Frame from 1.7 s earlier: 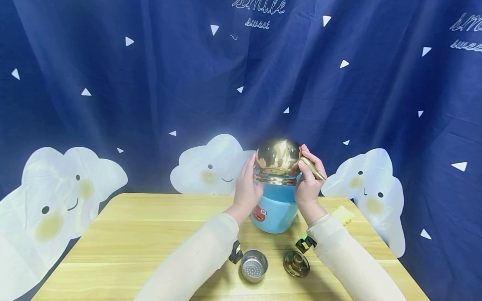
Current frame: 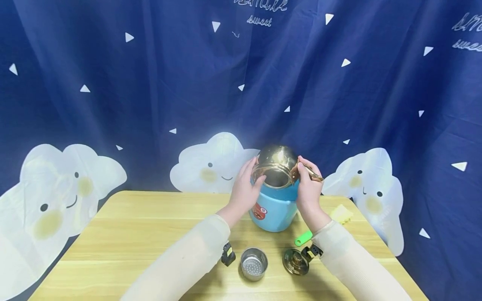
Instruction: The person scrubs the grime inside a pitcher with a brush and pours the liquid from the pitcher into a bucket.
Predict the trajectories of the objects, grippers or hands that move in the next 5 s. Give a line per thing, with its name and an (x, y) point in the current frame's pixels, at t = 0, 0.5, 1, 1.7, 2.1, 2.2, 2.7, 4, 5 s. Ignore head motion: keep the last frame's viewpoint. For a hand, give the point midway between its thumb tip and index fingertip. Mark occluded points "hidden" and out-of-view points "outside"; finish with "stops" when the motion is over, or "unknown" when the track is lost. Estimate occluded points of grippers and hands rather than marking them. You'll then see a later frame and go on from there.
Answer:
gold metal teapot-style pitcher: (276, 167) (276, 170) (269, 172) (255, 179) (246, 185) (243, 187) (229, 194) (198, 215) (191, 226)
left hand: (259, 166) (257, 166) (250, 169) (236, 177) (227, 184) (224, 185) (209, 192) (178, 211) (174, 222)
right hand: (299, 161) (297, 162) (291, 165) (277, 173) (267, 178) (265, 180) (250, 187) (218, 206) (208, 217)

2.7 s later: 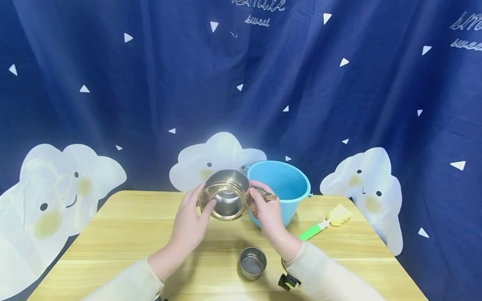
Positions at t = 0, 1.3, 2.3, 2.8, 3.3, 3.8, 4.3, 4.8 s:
gold metal teapot-style pitcher: (227, 194) (196, 215) (190, 225) (189, 228) stops
left hand: (207, 192) (176, 211) (173, 222) stops
right hand: (248, 186) (217, 205) (207, 217) (206, 219) stops

